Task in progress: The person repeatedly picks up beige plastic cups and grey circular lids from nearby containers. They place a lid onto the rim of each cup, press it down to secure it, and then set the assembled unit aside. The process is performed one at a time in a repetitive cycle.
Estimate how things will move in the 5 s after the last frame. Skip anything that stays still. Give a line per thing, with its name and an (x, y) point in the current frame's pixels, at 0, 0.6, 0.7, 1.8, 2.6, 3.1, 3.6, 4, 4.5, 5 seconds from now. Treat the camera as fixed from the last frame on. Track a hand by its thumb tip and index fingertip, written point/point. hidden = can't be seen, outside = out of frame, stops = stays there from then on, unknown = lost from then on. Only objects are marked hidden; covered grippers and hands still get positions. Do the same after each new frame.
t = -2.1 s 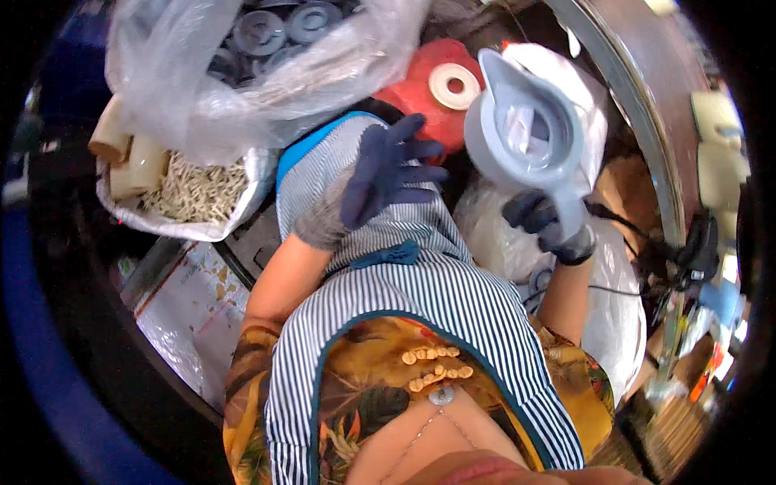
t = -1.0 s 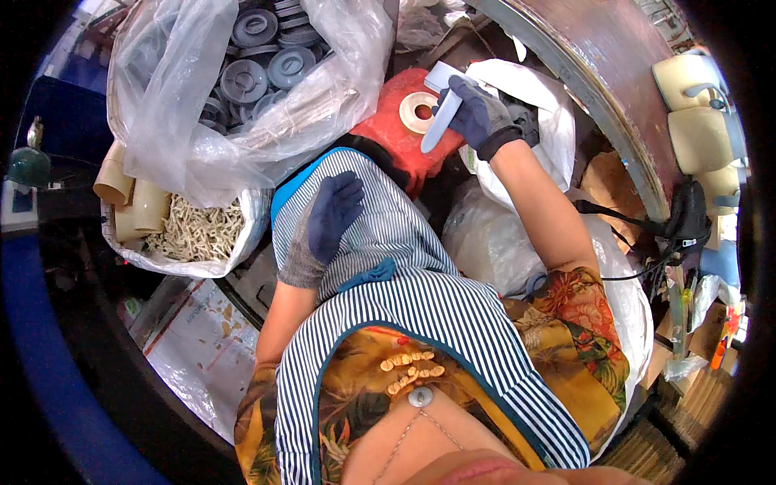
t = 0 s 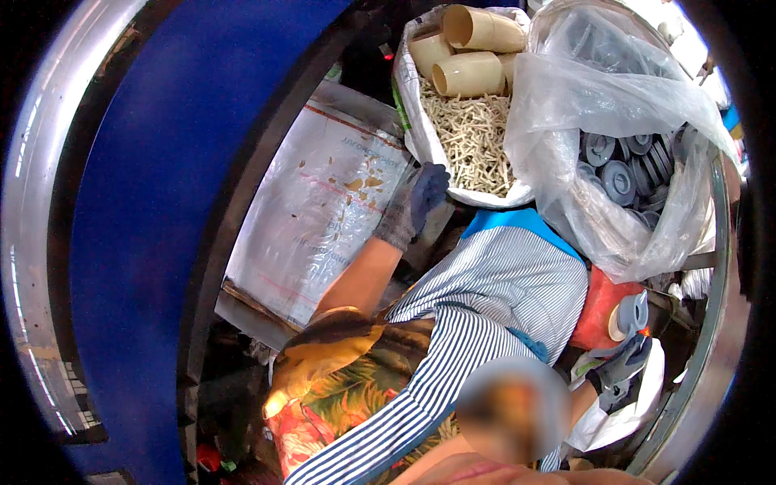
grey jug top with spout and handle: (632, 314) (632, 314) (632, 314) (632, 314) (632, 314) (632, 314) (634, 314) (611, 255) (601, 271) (599, 272)
beige plastic jug body: hidden hidden hidden (548, 254) (553, 276) (556, 267) (552, 290) (548, 295) (548, 305) (559, 304)
left hand: (427, 169)/(441, 169) (335, 154)/(300, 166) (330, 152)/(296, 166) (494, 288)/(517, 265) (581, 248)/(577, 243) (531, 164)/(532, 137) (566, 276)/(585, 256) (569, 272)/(585, 252) (579, 270)/(586, 260) (601, 241)/(603, 266)
right hand: (641, 338)/(648, 336) (633, 312)/(640, 304) (634, 310)/(641, 303) (539, 298)/(586, 234) (529, 308)/(588, 259) (566, 305)/(595, 242) (628, 328)/(642, 337) (634, 284)/(626, 279) (620, 295)/(615, 292) (619, 294)/(614, 292)

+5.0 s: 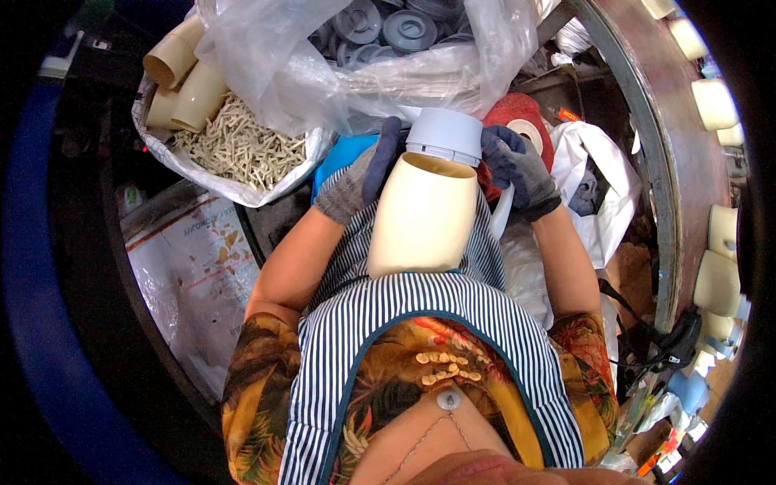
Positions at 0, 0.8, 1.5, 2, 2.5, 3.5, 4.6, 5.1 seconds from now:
grey jug top with spout and handle: (446, 136) (441, 150) (406, 123) (542, 112) (541, 112) (244, 198) (265, 221) (250, 266)
beige plastic jug body: (422, 216) (420, 223) (408, 208) (514, 150) (512, 149) (327, 166) (330, 169) (309, 192)
beige tape roll: (524, 136) (524, 136) (523, 137) (629, 176) (660, 87) (522, 146) stops
left hand: (401, 117)/(438, 131) (418, 183)/(436, 141) (389, 133)/(383, 111) (535, 149)/(532, 77) (530, 152)/(527, 77) (242, 184)/(235, 167) (272, 211)/(254, 193) (246, 237)/(227, 222)
right hand: (485, 139)/(478, 141) (476, 155)/(474, 145) (496, 153)/(516, 126) (640, 177)/(660, 159) (656, 81)/(659, 60) (465, 59)/(468, 39) (430, 89)/(417, 63) (434, 81)/(417, 60)

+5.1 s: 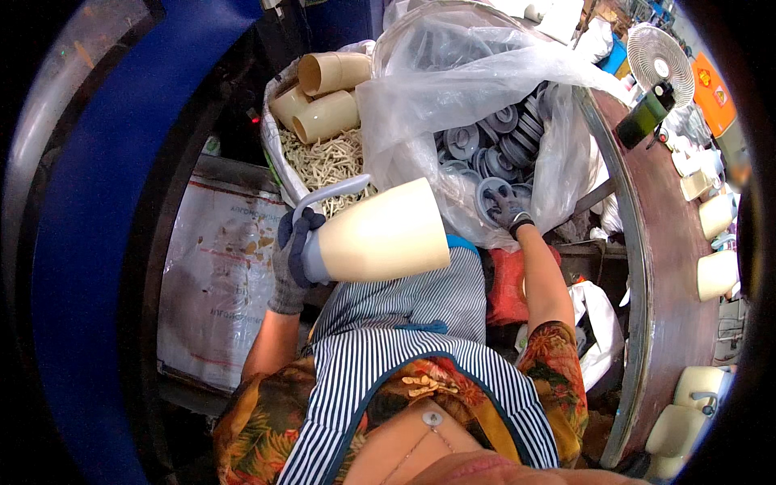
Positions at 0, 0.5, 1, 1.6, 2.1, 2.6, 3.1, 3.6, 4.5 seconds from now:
grey jug top with spout and handle: (313, 252) (331, 236) (351, 230) (350, 252) (327, 232) (354, 234) hidden hidden hidden
beige plastic jug body: (383, 233) (410, 232) (424, 255) (415, 274) (404, 235) (421, 279) (687, 319) hidden hidden
grey round lid: (495, 201) (483, 230) (500, 261) (491, 285) (475, 239) (490, 311) hidden hidden hidden
left hand: (318, 233)/(314, 214) (336, 192)/(350, 189) (371, 183)/(385, 186) (373, 207)/(388, 212) (349, 185)/(364, 190) (403, 202)/(412, 198) (540, 214)/(547, 186) (415, 221)/(422, 219) (403, 233)/(412, 233)
right hand: (492, 213)/(488, 191) (482, 239)/(487, 206) (484, 273)/(498, 237) (480, 300)/(493, 259) (575, 256)/(592, 230) (514, 319)/(537, 243) (710, 369)/(715, 357) (536, 391)/(536, 383) (491, 425)/(489, 432)

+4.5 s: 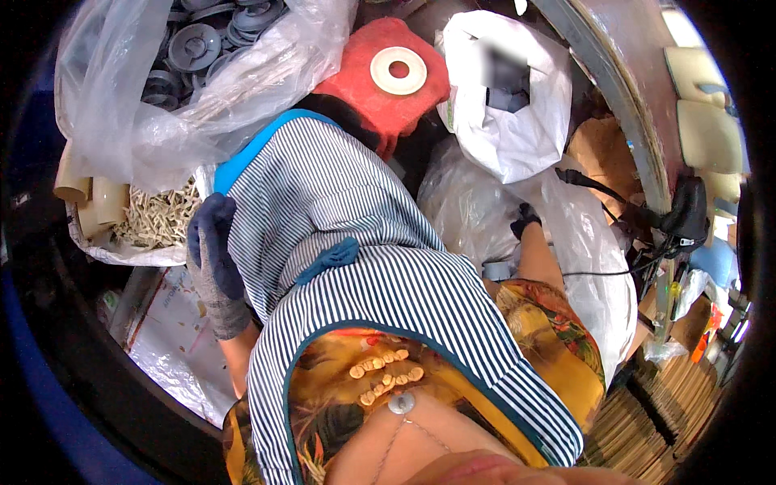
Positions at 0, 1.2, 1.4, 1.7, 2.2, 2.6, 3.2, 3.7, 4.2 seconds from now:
grey jug top with spout and handle: hidden (320, 61) (324, 67) (373, 57) (296, 81) stops
beige plastic jug body: hidden hidden (135, 378) (135, 378) (143, 374) (135, 350) (93, 387) (168, 218) (188, 223)
left hand: (200, 220)/(214, 198) (221, 178)/(222, 154) (179, 252)/(169, 246) (187, 329)/(192, 359) (171, 347)/(194, 377) (153, 324)/(166, 359) (218, 315)/(180, 302) (251, 223)/(218, 186) (275, 213)/(254, 192)
right hand: (508, 207)/(513, 212) (412, 95)/(412, 79) (427, 63)/(427, 49) (465, 50)/(474, 33) (446, 49)/(455, 16) (425, 58)/(420, 26) (250, 269)/(191, 272) (260, 234)/(229, 145) (268, 231)/(239, 148)

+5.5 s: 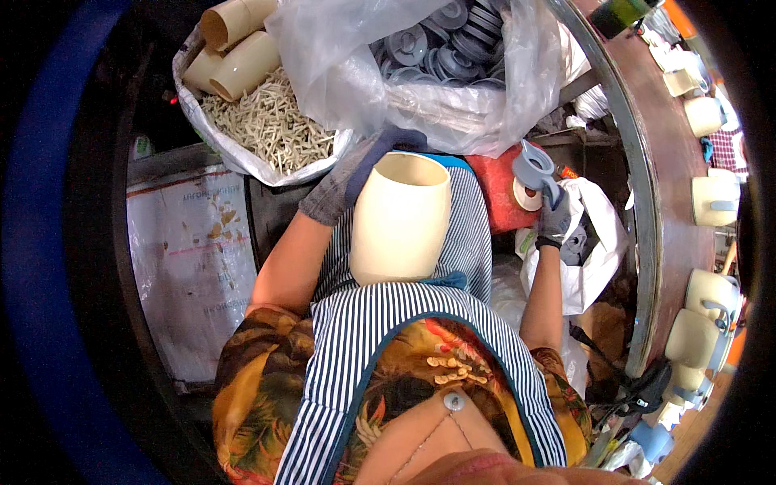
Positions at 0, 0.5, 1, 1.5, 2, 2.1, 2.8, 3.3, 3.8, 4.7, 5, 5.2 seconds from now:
grey jug top with spout and handle: (535, 167) (424, 144) (422, 145) (424, 155) (424, 163) (425, 163) (443, 146) (435, 154) (437, 157) (433, 170) stops
beige plastic jug body: (400, 219) (400, 225) (401, 225) (402, 230) (402, 236) (402, 235) (408, 227) (407, 229) (407, 231) (407, 241) stops
left hand: (410, 173)/(416, 146) (382, 133)/(412, 141) (380, 126)/(418, 139) (409, 177)/(428, 139) (414, 168)/(417, 149) (413, 171)/(415, 150) (412, 148)/(420, 152) (415, 134)/(427, 148) (409, 188)/(426, 148) (427, 171)/(421, 159) (425, 181)/(426, 162) (426, 176)/(427, 164)
right hand: (546, 190)/(562, 186) (478, 146)/(467, 157) (472, 148)/(462, 154) (464, 160)/(464, 161) (461, 172)/(462, 166) (460, 171)/(462, 167) (479, 161)/(472, 164) (473, 165)/(467, 164) (470, 169)/(469, 170) (465, 179)/(469, 178) stops

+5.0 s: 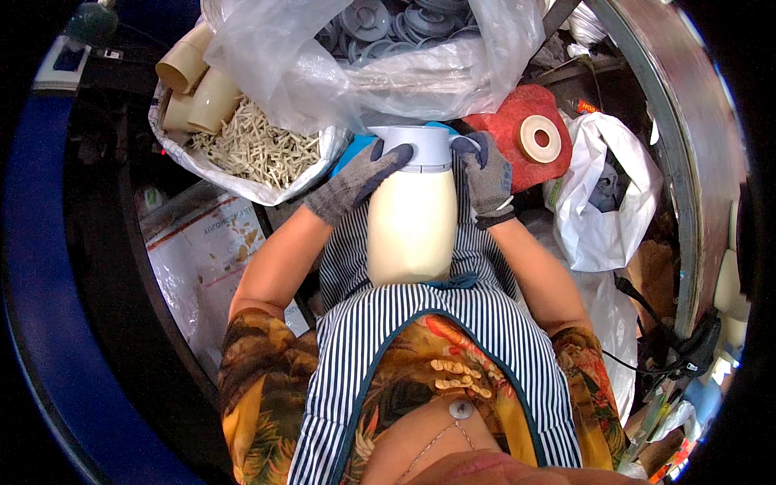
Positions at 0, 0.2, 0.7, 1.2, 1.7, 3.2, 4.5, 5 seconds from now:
beige tape roll: (541, 138) (541, 138) (541, 138) (541, 138) (541, 138) (541, 138) (679, 164) (585, 58)
grey jug top with spout and handle: (418, 148) (416, 152) (411, 149) (432, 116) (417, 134) (408, 157) (560, 101) (561, 109)
beige plastic jug body: (412, 227) (409, 229) (409, 227) (406, 219) (408, 220) (407, 233) (532, 145) (535, 134)
left hand: (411, 166)/(412, 141) (411, 160)/(415, 143) (406, 154)/(413, 146) (356, 118)/(413, 131) (373, 130)/(406, 132) (402, 166)/(403, 147) (555, 143)/(555, 74) (553, 150)/(543, 74)
right hand: (460, 145)/(467, 143) (458, 151)/(465, 148) (452, 150)/(460, 143) (477, 107)/(470, 118) (462, 122)/(454, 126) (442, 148)/(442, 135) (689, 161)/(706, 136) (616, 35)/(620, 17)

